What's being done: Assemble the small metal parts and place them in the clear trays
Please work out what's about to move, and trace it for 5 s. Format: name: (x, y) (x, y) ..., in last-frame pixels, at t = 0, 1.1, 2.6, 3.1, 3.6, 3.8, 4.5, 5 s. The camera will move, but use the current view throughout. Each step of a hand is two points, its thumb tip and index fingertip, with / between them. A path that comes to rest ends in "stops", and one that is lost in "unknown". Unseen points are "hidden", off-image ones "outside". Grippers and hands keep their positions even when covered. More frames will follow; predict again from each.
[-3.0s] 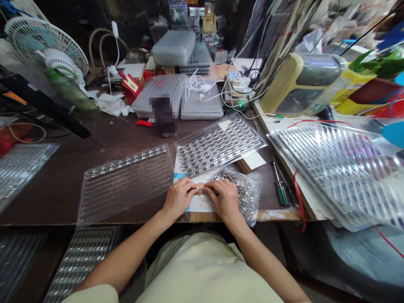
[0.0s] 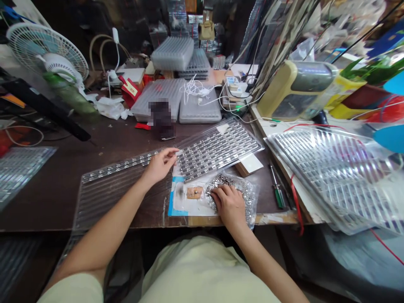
small silver metal part: (179, 152) (197, 192) (184, 188) (180, 185) (204, 191) (204, 191) (158, 156) hidden
left hand: (177, 158)/(179, 155) (193, 190)/(195, 189) (181, 189)/(183, 189) (180, 186)/(181, 185) (203, 193)/(205, 192) (203, 193)/(204, 192) (156, 155)/(156, 156) (141, 152)/(143, 151)
right hand: (212, 192)/(213, 192) (202, 191)/(202, 192) (193, 191)/(193, 191) (211, 191)/(213, 183) (217, 188)/(213, 183) (217, 189)/(213, 184) (197, 193)/(198, 193) (195, 192)/(193, 190)

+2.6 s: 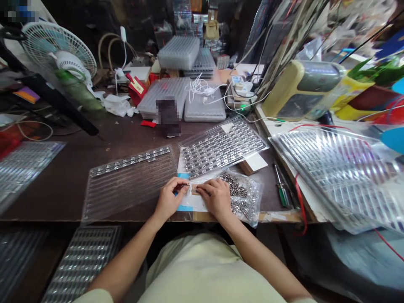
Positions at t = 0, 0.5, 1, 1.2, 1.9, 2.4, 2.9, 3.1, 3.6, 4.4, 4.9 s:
small silver metal part: (189, 184) (186, 181) (209, 188) (209, 188) (164, 153) hidden hidden hidden hidden hidden hidden
small silver metal part: hidden hidden hidden hidden hidden hidden hidden hidden (183, 148) (189, 184) (200, 188)
left hand: (187, 185)/(189, 185) (186, 182)/(186, 181) (208, 190)/(210, 188) (208, 189)/(209, 188) (162, 152)/(162, 153) (148, 148)/(149, 148) (154, 153)/(153, 155) (158, 155)/(157, 157) (181, 148)/(181, 149) (190, 187)/(190, 182) (201, 189)/(202, 187)
right hand: (198, 187)/(198, 187) (216, 188)/(217, 180) (222, 185)/(218, 180) (222, 186)/(218, 181) (202, 190)/(203, 189) (200, 188)/(198, 187) (200, 188)/(200, 188) (199, 188)/(200, 188) (200, 189)/(197, 187) (220, 182)/(217, 181) (222, 186)/(218, 184)

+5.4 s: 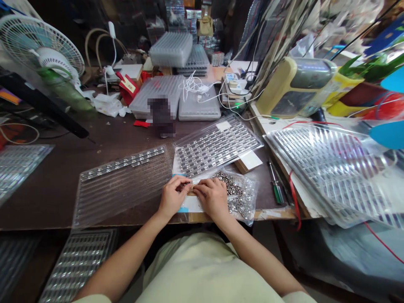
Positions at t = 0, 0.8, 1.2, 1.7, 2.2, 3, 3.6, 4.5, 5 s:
clear plastic bag of small metal parts: (238, 194) (238, 194) (238, 194) (238, 194) (238, 194) (238, 194) (230, 190) (231, 191) (228, 191)
small silver metal part: (192, 184) (203, 185) (204, 188) (172, 157) (147, 159) hidden hidden hidden hidden
left hand: (190, 183)/(192, 182) (201, 186)/(202, 183) (203, 190)/(204, 188) (174, 161)/(174, 159) (148, 160)/(148, 159) (192, 181)/(191, 178) (190, 178)/(190, 175) stops
right hand: (193, 189)/(193, 187) (218, 184)/(214, 183) (218, 185)/(214, 183) (200, 188)/(201, 189) (193, 189)/(194, 189) (218, 208)/(217, 207) (226, 193)/(226, 189) (249, 193)/(248, 193) (233, 182)/(230, 179)

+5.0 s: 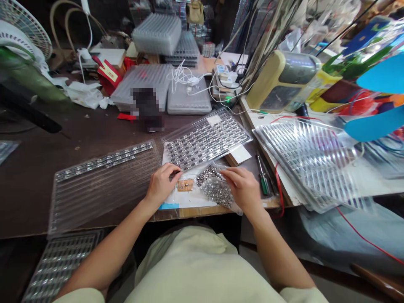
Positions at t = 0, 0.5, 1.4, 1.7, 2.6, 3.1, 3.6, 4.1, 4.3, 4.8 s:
small silver metal part: (182, 172) (182, 184) (187, 185) (183, 180) (195, 183) (174, 164) hidden hidden hidden hidden
small silver metal part: hidden hidden hidden hidden hidden hidden (162, 145) (169, 161) (175, 178) (185, 184)
left hand: (180, 173)/(181, 172) (178, 187)/(181, 184) (187, 185)/(190, 182) (181, 181)/(183, 179) (193, 185)/(195, 182) (172, 165)/(174, 163) (159, 147)/(160, 146) (166, 162)/(171, 158) (174, 182)/(176, 177) (184, 184)/(186, 182)
right hand: (223, 177)/(220, 174) (208, 178)/(208, 180) (203, 181)/(198, 181) (188, 184)/(190, 184) (205, 178)/(204, 178) (201, 180)/(203, 181) (204, 177)/(198, 175) (185, 183)/(185, 185) (186, 184)/(183, 184) (202, 181)/(201, 176)

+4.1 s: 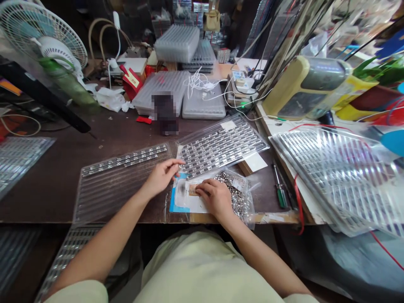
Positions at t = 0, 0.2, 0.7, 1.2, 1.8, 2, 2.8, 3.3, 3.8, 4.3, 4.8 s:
small silver metal part: (182, 164) (187, 182) (196, 188) (199, 189) (193, 181) (191, 183) (207, 188) (206, 188) (163, 152) hidden hidden
small silver metal part: hidden hidden hidden hidden hidden hidden hidden hidden hidden (181, 147) (193, 183)
left hand: (180, 165)/(184, 161) (186, 186)/(188, 180) (196, 189)/(198, 186) (197, 189)/(200, 187) (191, 182)/(192, 180) (191, 185)/(192, 181) (205, 190)/(207, 187) (202, 187)/(204, 185) (162, 152)/(163, 151) (180, 147)/(179, 147) (192, 185)/(195, 183)
right hand: (197, 188)/(196, 189) (197, 188)/(195, 188) (213, 186)/(213, 182) (214, 185)/(210, 184) (197, 187)/(199, 189) (194, 190)/(195, 188) (212, 184)/(209, 182) (210, 185)/(206, 184) (199, 189)/(197, 188) (205, 188)/(203, 181) (215, 186)/(214, 187)

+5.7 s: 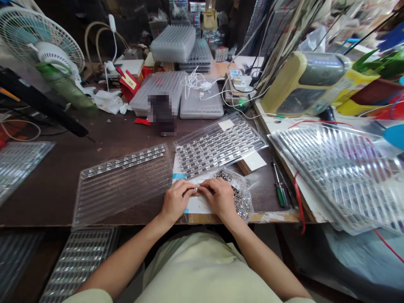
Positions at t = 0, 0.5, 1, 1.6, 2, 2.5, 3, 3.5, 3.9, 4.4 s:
small silver metal part: (196, 189) (193, 183) (205, 189) (171, 151) (159, 155) hidden hidden hidden hidden hidden
small silver metal part: hidden hidden hidden hidden hidden (178, 148) (184, 174) (196, 189) (197, 189) (193, 183)
left hand: (194, 188)/(197, 187) (192, 184)/(194, 183) (204, 191)/(205, 190) (172, 152)/(171, 152) (159, 154)/(159, 154) (175, 150)/(175, 150) (180, 173)/(184, 171) (196, 190)/(198, 188) (195, 188)/(197, 187) (191, 183)/(193, 183)
right hand: (200, 187)/(200, 187) (204, 188)/(203, 184) (210, 186)/(208, 185) (197, 189)/(198, 190) (195, 189)/(193, 188) (212, 188)/(213, 188) (215, 185)/(214, 187) (214, 187)/(208, 185) (202, 188)/(202, 188) (211, 186)/(211, 177)

